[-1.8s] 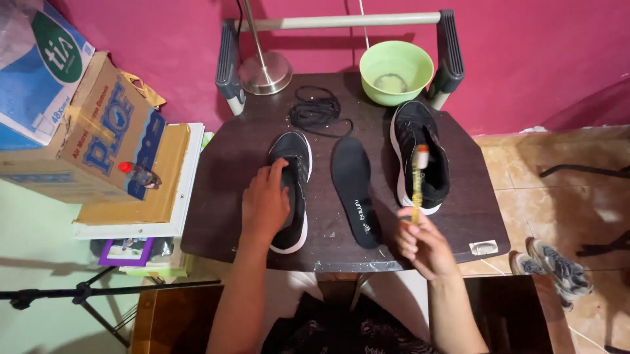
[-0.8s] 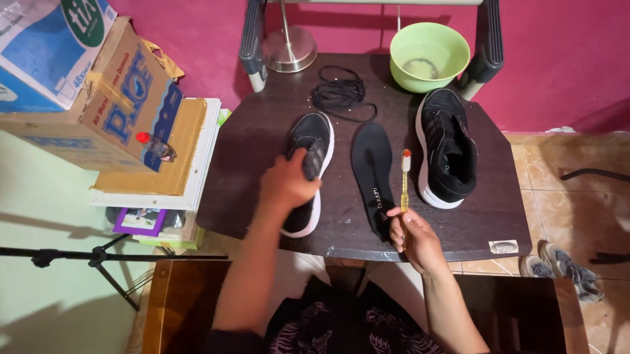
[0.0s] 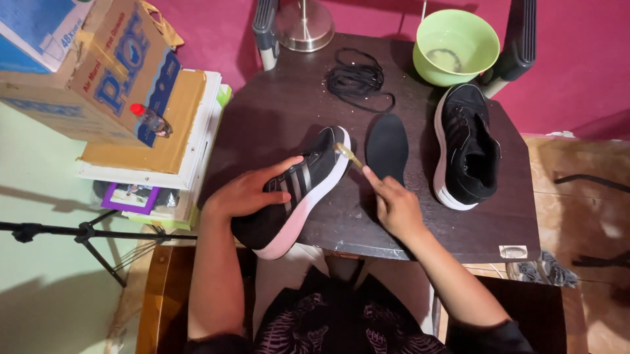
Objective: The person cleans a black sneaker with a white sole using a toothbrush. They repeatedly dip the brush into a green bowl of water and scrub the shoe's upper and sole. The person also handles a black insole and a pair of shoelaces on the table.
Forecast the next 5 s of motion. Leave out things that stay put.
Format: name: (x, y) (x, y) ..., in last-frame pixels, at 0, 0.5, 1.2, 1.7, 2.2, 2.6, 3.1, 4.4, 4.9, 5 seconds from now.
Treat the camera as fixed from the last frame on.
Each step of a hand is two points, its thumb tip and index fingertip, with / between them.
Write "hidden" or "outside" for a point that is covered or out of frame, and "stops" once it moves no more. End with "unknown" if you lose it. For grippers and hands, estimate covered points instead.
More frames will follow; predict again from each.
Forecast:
black sneaker with white sole: (293, 193) (292, 193) (292, 193) (293, 194) (297, 195) (301, 197) (308, 200) (320, 202) stops
yellow toothbrush: (360, 166) (354, 166) (354, 169) (358, 168) (365, 160) (348, 184) (365, 172) (369, 188) (373, 168) (358, 179)
left hand: (297, 198)/(304, 157) (290, 198)/(300, 160) (290, 200)/(300, 161) (292, 200)/(303, 162) (300, 202)/(307, 161) (303, 205)/(304, 167) (307, 211)/(312, 169) (321, 224)/(333, 190) stops
right hand: (379, 193)/(365, 173) (378, 190)/(360, 173) (382, 192)/(360, 174) (388, 190)/(365, 173) (390, 185)/(368, 166) (376, 208)/(352, 193) (387, 199)/(382, 203) (396, 215)/(372, 195) (397, 195)/(373, 172) (383, 210)/(357, 189)

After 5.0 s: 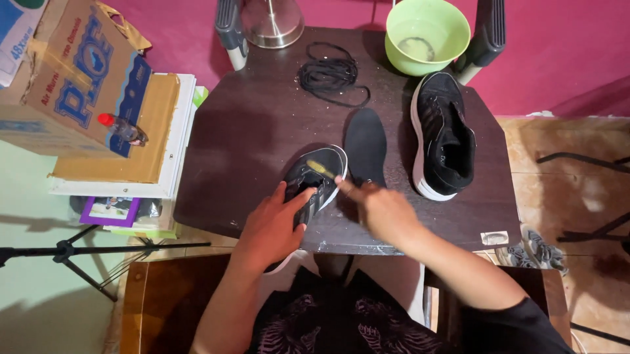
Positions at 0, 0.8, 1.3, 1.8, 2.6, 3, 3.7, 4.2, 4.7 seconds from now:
yellow toothbrush: (336, 178) (344, 176) (357, 170) (361, 153) (463, 36) (454, 32) (458, 54) (464, 45) (474, 37)
left hand: (301, 226)/(311, 189) (301, 226)/(311, 189) (302, 226)/(311, 189) (301, 226)/(311, 189) (304, 227)/(311, 183) (300, 243)/(283, 183) (308, 239)/(300, 202) (299, 244)/(306, 206) (304, 246)/(308, 209)
right hand: (363, 208)/(335, 187) (368, 199)/(341, 179) (387, 195)/(360, 172) (388, 186)/(363, 158) (480, 60)/(465, 38) (467, 49)/(456, 37) (477, 77)/(461, 54) (479, 75)/(469, 45) (482, 68)/(475, 37)

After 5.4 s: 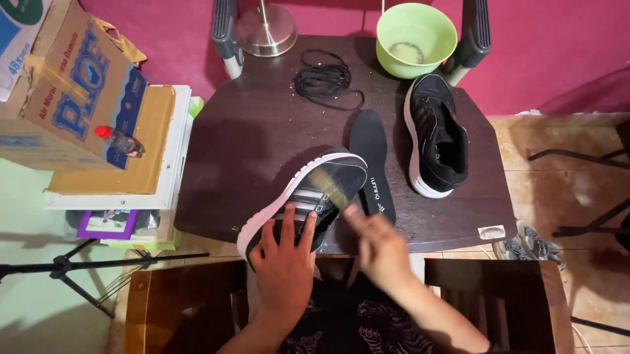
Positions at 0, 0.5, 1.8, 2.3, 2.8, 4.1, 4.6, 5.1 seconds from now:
yellow toothbrush: (341, 201) (325, 202) (360, 183) (357, 190) (368, 185) (358, 183) (360, 200) (350, 196)
left hand: (299, 247)/(312, 216) (306, 250)/(313, 216) (310, 248)/(307, 208) (307, 239)/(304, 204) stops
right hand: (367, 237)/(350, 210) (359, 242)/(339, 211) (380, 217)/(370, 192) (381, 223)/(369, 201) (391, 220)/(381, 195) (378, 212)/(369, 193) (380, 234)/(372, 210) (368, 230)/(362, 206)

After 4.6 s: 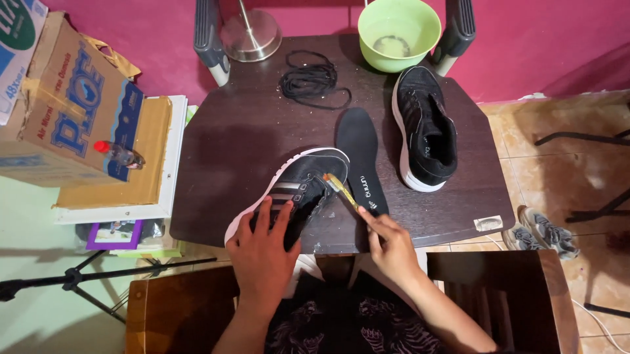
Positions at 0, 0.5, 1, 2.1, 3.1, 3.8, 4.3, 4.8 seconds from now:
black sneaker with white sole: (286, 201) (286, 200) (286, 200) (285, 201) (291, 207) (289, 203) (257, 192) (255, 184)
yellow toothbrush: (349, 199) (340, 195) (344, 188) (353, 190) (332, 192) (362, 178) (364, 194) (350, 197)
left hand: (297, 240)/(289, 204) (298, 240)/(288, 203) (297, 240)/(287, 203) (296, 238)/(285, 203) (285, 259)/(299, 215) (297, 255)/(296, 209) (271, 230)/(276, 162) (268, 200)/(276, 161)
right hand: (372, 232)/(362, 208) (359, 228)/(351, 204) (361, 223)/(354, 196) (376, 223)/(362, 198) (360, 230)/(339, 194) (381, 215)/(371, 185) (385, 231)/(373, 200) (373, 223)/(354, 203)

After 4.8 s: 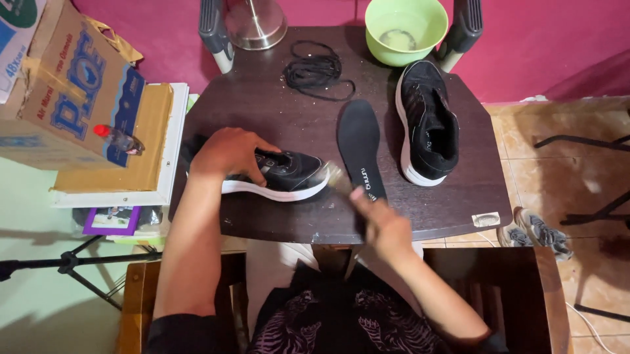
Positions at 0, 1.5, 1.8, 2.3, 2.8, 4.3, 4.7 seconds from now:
yellow toothbrush: (349, 190) (347, 183) (337, 195) (341, 189) (350, 174) (345, 178) (358, 164)
left hand: (268, 189)/(277, 151) (272, 180)/(276, 145) (273, 179)/(276, 146) (273, 177)/(277, 145) (273, 177)/(276, 144) (274, 178)/(276, 146) (277, 180)/(275, 146)
right hand: (372, 216)/(354, 195) (374, 207)/(357, 190) (365, 216)/(345, 202) (366, 210)/(347, 194) (371, 202)/(357, 183) (364, 210)/(352, 187) (375, 200)/(364, 171)

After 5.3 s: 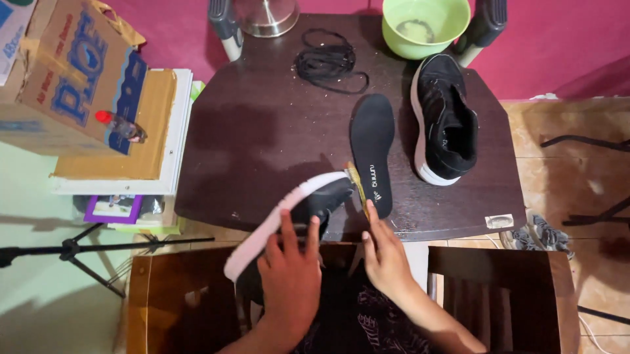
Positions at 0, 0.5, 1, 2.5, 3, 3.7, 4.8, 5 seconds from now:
black sneaker with white sole: (285, 224) (293, 228) (299, 231) (285, 202) (278, 207) stops
yellow toothbrush: (360, 192) (334, 215) (340, 209) (399, 197) (372, 203) (371, 200) (357, 182) (346, 170)
left hand: (313, 258)/(315, 219) (320, 255)/(311, 213) (328, 256)/(315, 214) (276, 202)/(303, 163) (333, 212)/(316, 169) (329, 223)/(317, 170) (327, 219)/(310, 172) (326, 216)/(307, 173)
right hand: (365, 234)/(369, 202) (352, 257)/(346, 224) (357, 253)/(352, 218) (409, 226)/(404, 201) (382, 249)/(379, 213) (382, 241)/(381, 209) (384, 218)/(364, 194) (374, 192)/(351, 181)

